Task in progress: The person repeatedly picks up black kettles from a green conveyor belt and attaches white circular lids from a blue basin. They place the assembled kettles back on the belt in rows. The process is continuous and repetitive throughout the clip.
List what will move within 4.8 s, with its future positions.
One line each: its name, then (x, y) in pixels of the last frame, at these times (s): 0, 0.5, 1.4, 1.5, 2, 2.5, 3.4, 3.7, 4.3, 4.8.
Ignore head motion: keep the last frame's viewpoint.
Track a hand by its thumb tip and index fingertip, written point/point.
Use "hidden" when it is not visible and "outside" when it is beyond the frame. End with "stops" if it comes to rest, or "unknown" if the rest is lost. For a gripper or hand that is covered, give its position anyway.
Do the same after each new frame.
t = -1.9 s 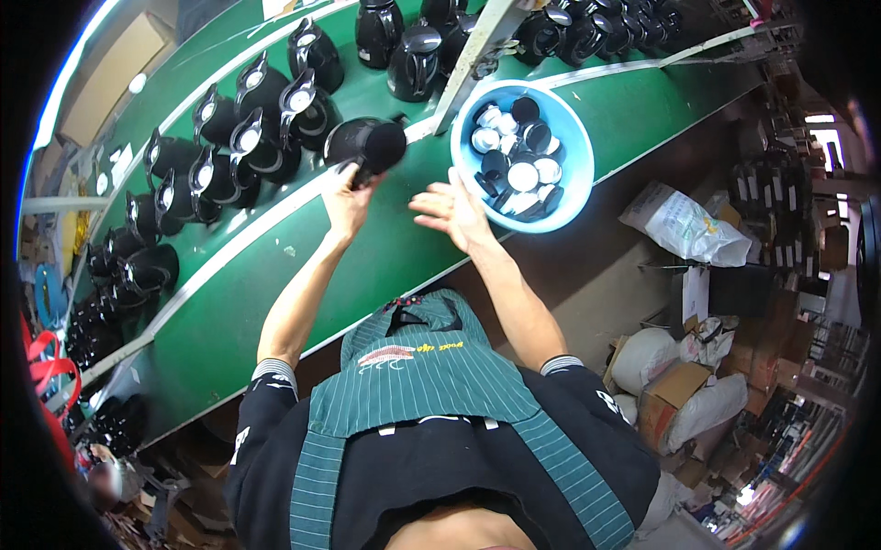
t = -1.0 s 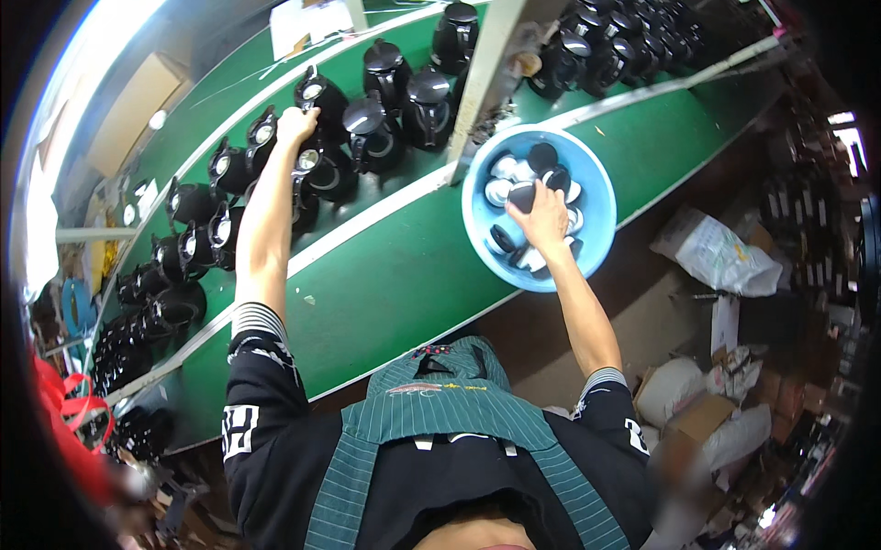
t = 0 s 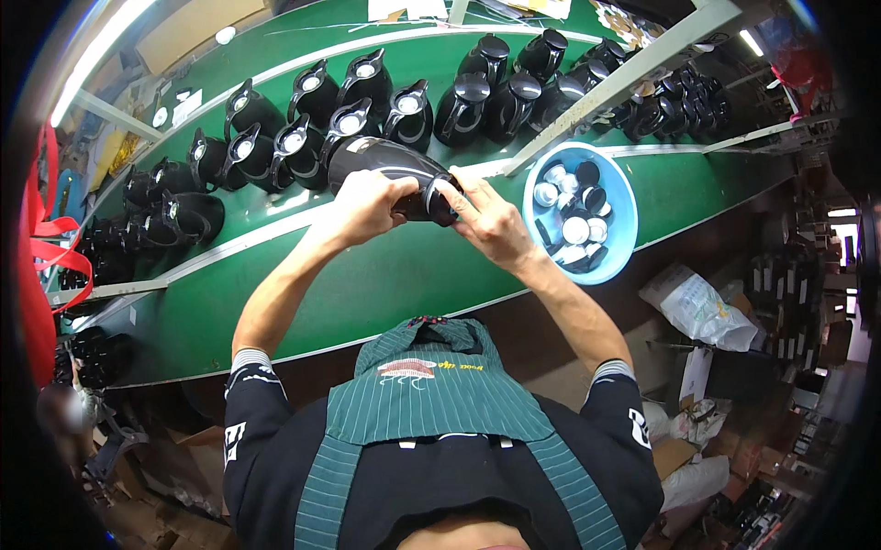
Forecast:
black kettle: (388, 176) (392, 165) (424, 12) (412, 10) (441, 63) stops
black kettle: (409, 115) (409, 115) (409, 115) (409, 115) (409, 115) (425, 144) (385, 229) (398, 197) (443, 188) (419, 117)
black and white kettle lid: (443, 199) (450, 195) outside outside hidden hidden hidden hidden hidden hidden
black and white kettle lid: hidden hidden hidden hidden hidden (533, 175) (435, 237) (458, 229) (465, 235) (416, 97)
left hand: (405, 219)/(408, 197) (408, 205)/(411, 201) (428, 14)/(421, 19) (411, 11)/(407, 16) (437, 80)/(424, 61) (432, 167)/(411, 167) (394, 252)/(391, 237) (422, 242)/(418, 242) (427, 234)/(424, 234) (430, 125)/(414, 137)
right hand: (461, 220)/(444, 179) (469, 187)/(462, 204) (541, 218)/(559, 207) (526, 213)/(543, 194) (534, 206)/(535, 198) (526, 186)/(540, 184) (455, 247)/(427, 230) (462, 215)/(454, 228) (489, 224)/(448, 250) (530, 217)/(532, 190)

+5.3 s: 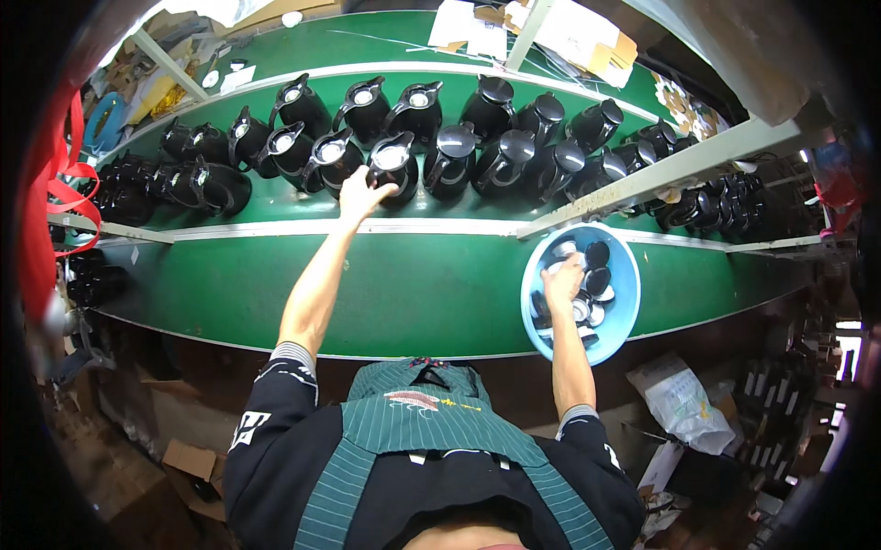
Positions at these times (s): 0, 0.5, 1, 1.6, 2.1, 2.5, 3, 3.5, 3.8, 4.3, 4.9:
black kettle: (392, 168) (387, 231) (360, 246) (371, 242) (399, 205) (395, 158) stops
black kettle: (417, 113) (417, 113) (417, 113) (417, 113) (417, 113) (417, 113) (423, 111) (428, 114) (383, 215) (359, 249) (389, 223)
black and white kettle lid: (557, 267) (427, 240) (412, 267) (428, 267) (415, 210) (389, 140) hidden hidden hidden hidden hidden
black and white kettle lid: hidden hidden hidden hidden hidden hidden (563, 242) (531, 227) (427, 223) (405, 279) (440, 269)
left hand: (397, 192)/(373, 182) (397, 264)/(384, 249) (376, 273)/(373, 264) (391, 276)/(388, 274) (399, 233)/(393, 221) (398, 172)/(386, 169) (410, 116)/(394, 112) (428, 147)/(413, 124) (397, 256)/(386, 228) (377, 283)/(390, 257) (399, 267)/(407, 258)
right hand: (546, 273)/(572, 256) (407, 262)/(444, 230) (405, 293)/(418, 246) (410, 280)/(436, 249) (507, 258)/(476, 266) (546, 251)/(571, 235) (548, 251)/(581, 235) (514, 242)/(539, 242) (410, 253)/(442, 243) (432, 298)/(402, 278) (424, 285)/(458, 247)

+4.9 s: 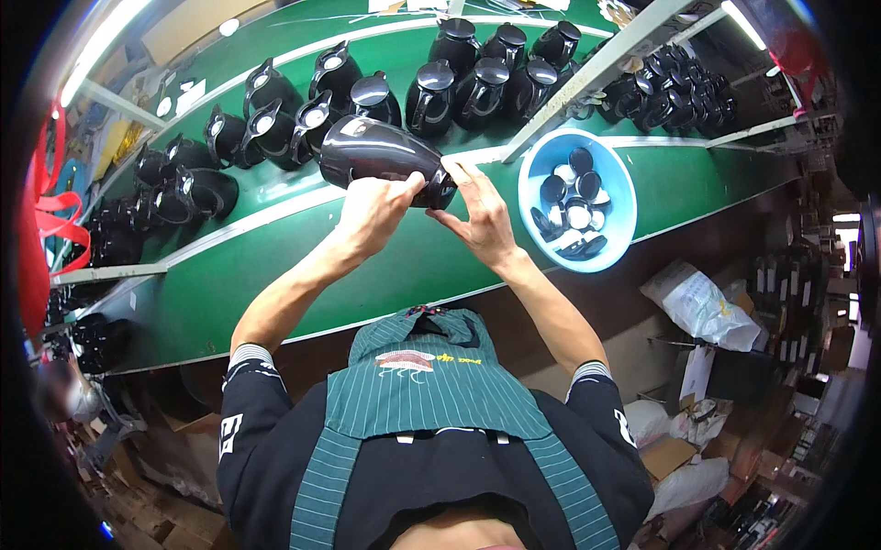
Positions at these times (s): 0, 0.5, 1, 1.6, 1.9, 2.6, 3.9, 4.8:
blue plastic basin: (577, 199) (577, 199) (577, 208) (500, 226) stops
black kettle: (383, 158) (423, 94) (402, 52) (409, 55) stops
black kettle: (317, 125) (317, 125) (317, 125) (323, 129) (315, 165) (339, 221) (339, 233) (344, 205)
black and white kettle lid: (443, 186) (450, 151) (397, 35) hidden hidden hidden hidden hidden
black and white kettle lid: hidden hidden hidden hidden (450, 241) (400, 208) (377, 218) (414, 225)
left hand: (401, 200)/(408, 188) (409, 154)/(412, 150) (412, 47)/(414, 53) (321, 146)/(294, 143) (325, 169)/(306, 175) (363, 248)/(350, 240) (351, 244)/(356, 218) (378, 244)/(377, 241)
right hand: (431, 206)/(455, 160) (476, 140)/(456, 152) (517, 236)/(531, 222) (420, 238)/(437, 232) (456, 265)/(438, 238) (385, 229)/(409, 179) (408, 230)/(368, 219) (399, 241)/(411, 204)

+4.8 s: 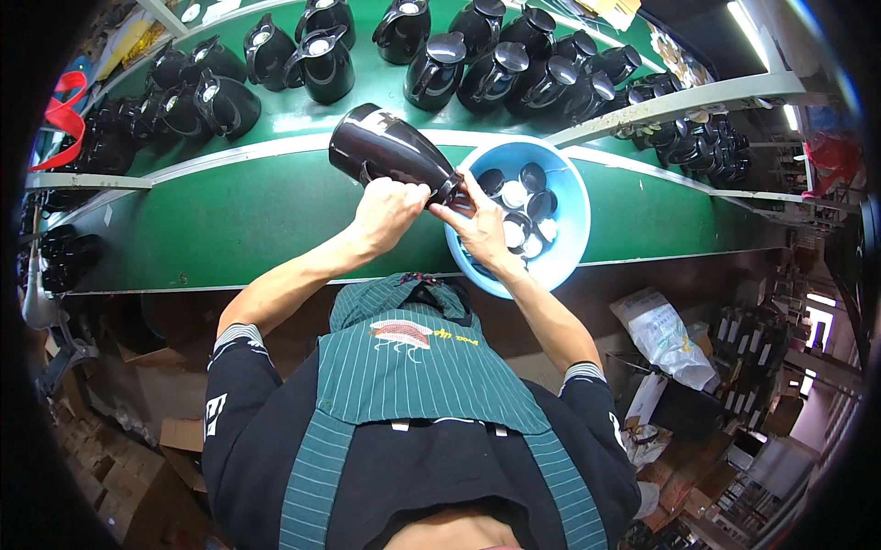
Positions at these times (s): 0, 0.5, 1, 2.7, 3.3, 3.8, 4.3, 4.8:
black kettle: (390, 154) (404, 133) (380, 70) (396, 68) stops
black kettle: (402, 27) (402, 27) (402, 27) (395, 111) (430, 97) outside (424, 14) (436, 13)
black and white kettle lid: (456, 194) (438, 181) (373, 55) hidden hidden hidden hidden hidden
black and white kettle lid: hidden hidden (486, 189) (453, 148) (462, 171) outside (415, 0) hidden
left hand: (412, 203)/(413, 200) (396, 184)/(396, 182) (377, 90)/(357, 86) (402, 162)/(404, 151) (428, 175)/(432, 171) outside (407, 22)/(406, 25) (317, 86)/(297, 68)
right hand: (438, 205)/(456, 172) (463, 180)/(440, 192) (485, 189)/(491, 176) (463, 169)/(469, 163) (485, 154)/(454, 166) (714, 265)/(740, 205) (758, 307)/(770, 274) (468, 258)/(469, 227)

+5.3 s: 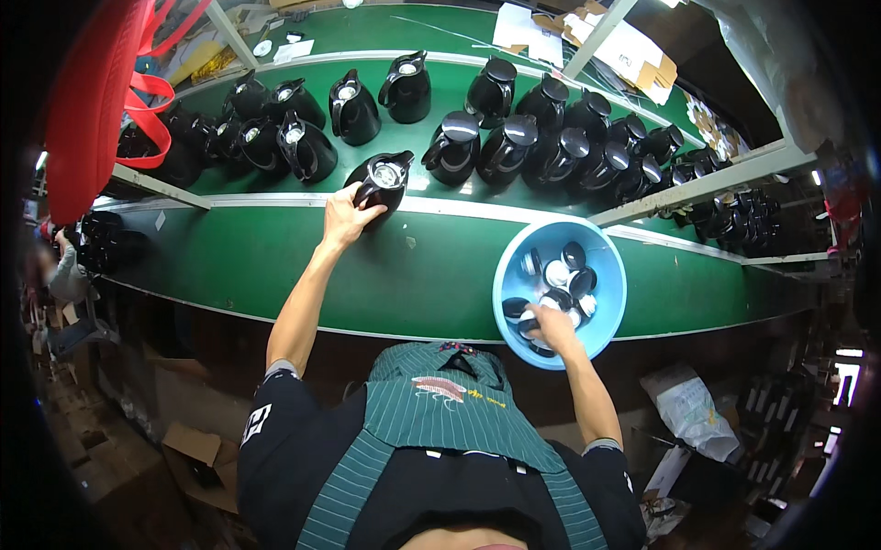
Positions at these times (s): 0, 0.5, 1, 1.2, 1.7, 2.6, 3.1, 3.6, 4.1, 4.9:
black kettle: (381, 186) (415, 230) (415, 223) (415, 212) (413, 209) (419, 208) (405, 192) (402, 152) stops
black kettle: (406, 88) (406, 88) (406, 88) (406, 88) (406, 88) (406, 88) (406, 88) (406, 88) (385, 81) (428, 173)
black and white kettle lid: (531, 324) (454, 240) (468, 250) (471, 249) (468, 246) (463, 237) (433, 205) (393, 138) hidden hidden
black and white kettle lid: (531, 263) (531, 263) (531, 263) (531, 263) (531, 263) (531, 263) (531, 263) (521, 255) (532, 269) (484, 216)
left hand: (382, 209)/(363, 202) (417, 270)/(412, 254) (421, 261)/(423, 254) (426, 255)/(427, 249) (429, 256)/(429, 257) (426, 248)/(424, 250) (402, 226)/(397, 220) (390, 158)/(373, 173) (401, 82)/(388, 83) (432, 229)/(439, 210)
right hand: (530, 330)/(530, 303) (467, 228)/(482, 207) (463, 279)/(470, 227) (471, 251)/(473, 253) (458, 253)/(470, 231) (439, 253)/(471, 215) (441, 221)/(463, 218) (506, 266)/(528, 246) (538, 272)/(546, 269) (477, 243)/(494, 190)

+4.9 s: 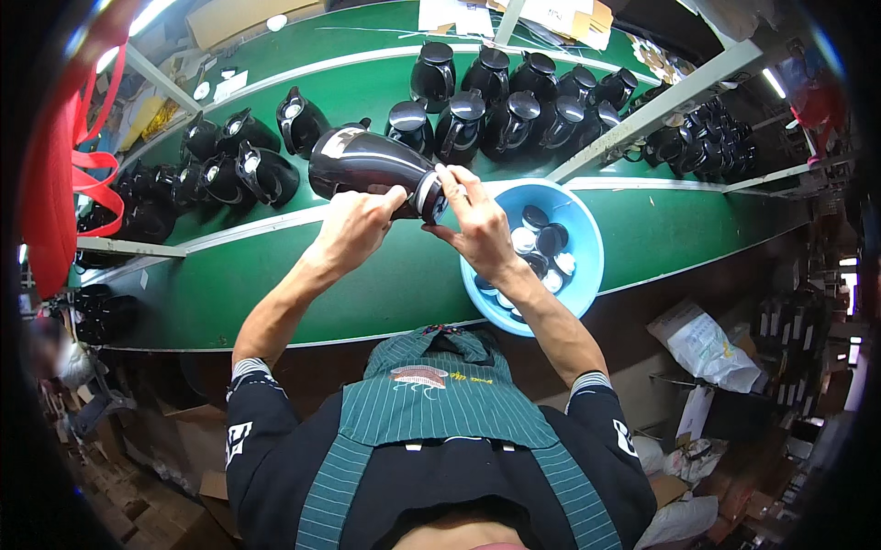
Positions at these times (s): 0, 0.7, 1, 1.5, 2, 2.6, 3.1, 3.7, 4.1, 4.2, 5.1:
blue plastic basin: (531, 257) (531, 257) (531, 257) (531, 257) (531, 257) (531, 257) (531, 257) (531, 257) (531, 257) (531, 257) (426, 250)
black kettle: (372, 168) (391, 161) (399, 137) (368, 59) (386, 92) (399, 87) stops
black kettle: (301, 124) (301, 124) (301, 124) (301, 124) (301, 124) (305, 117) (258, 253) (226, 250) (258, 234) (261, 230) (295, 108)
black and white kettle lid: (431, 197) (448, 191) (439, 190) (370, 27) (383, 71) hidden hidden hidden hidden hidden hidden
black and white kettle lid: hidden hidden hidden (552, 241) (545, 239) (544, 219) (336, 236) (308, 239) (337, 248) (338, 247) (311, 89)
left hand: (390, 220)/(392, 201) (399, 204)/(405, 193) (401, 200)/(406, 198) (371, 58)/(355, 58) (380, 102)/(376, 91) (309, 130)/(296, 143) (321, 269)/(312, 256) (296, 264)/(288, 254) (316, 265)/(314, 267) (316, 259)/(312, 260) (327, 123)/(325, 121)
right hand: (435, 224)/(438, 169) (435, 220)/(458, 163) (447, 182)/(433, 187) (519, 248)/(544, 243) (534, 250)/(556, 230) (530, 233)/(552, 202) (353, 262)/(330, 212) (327, 262)/(323, 222) (340, 235)/(343, 248) (344, 231)/(346, 245) (368, 290)/(380, 278)

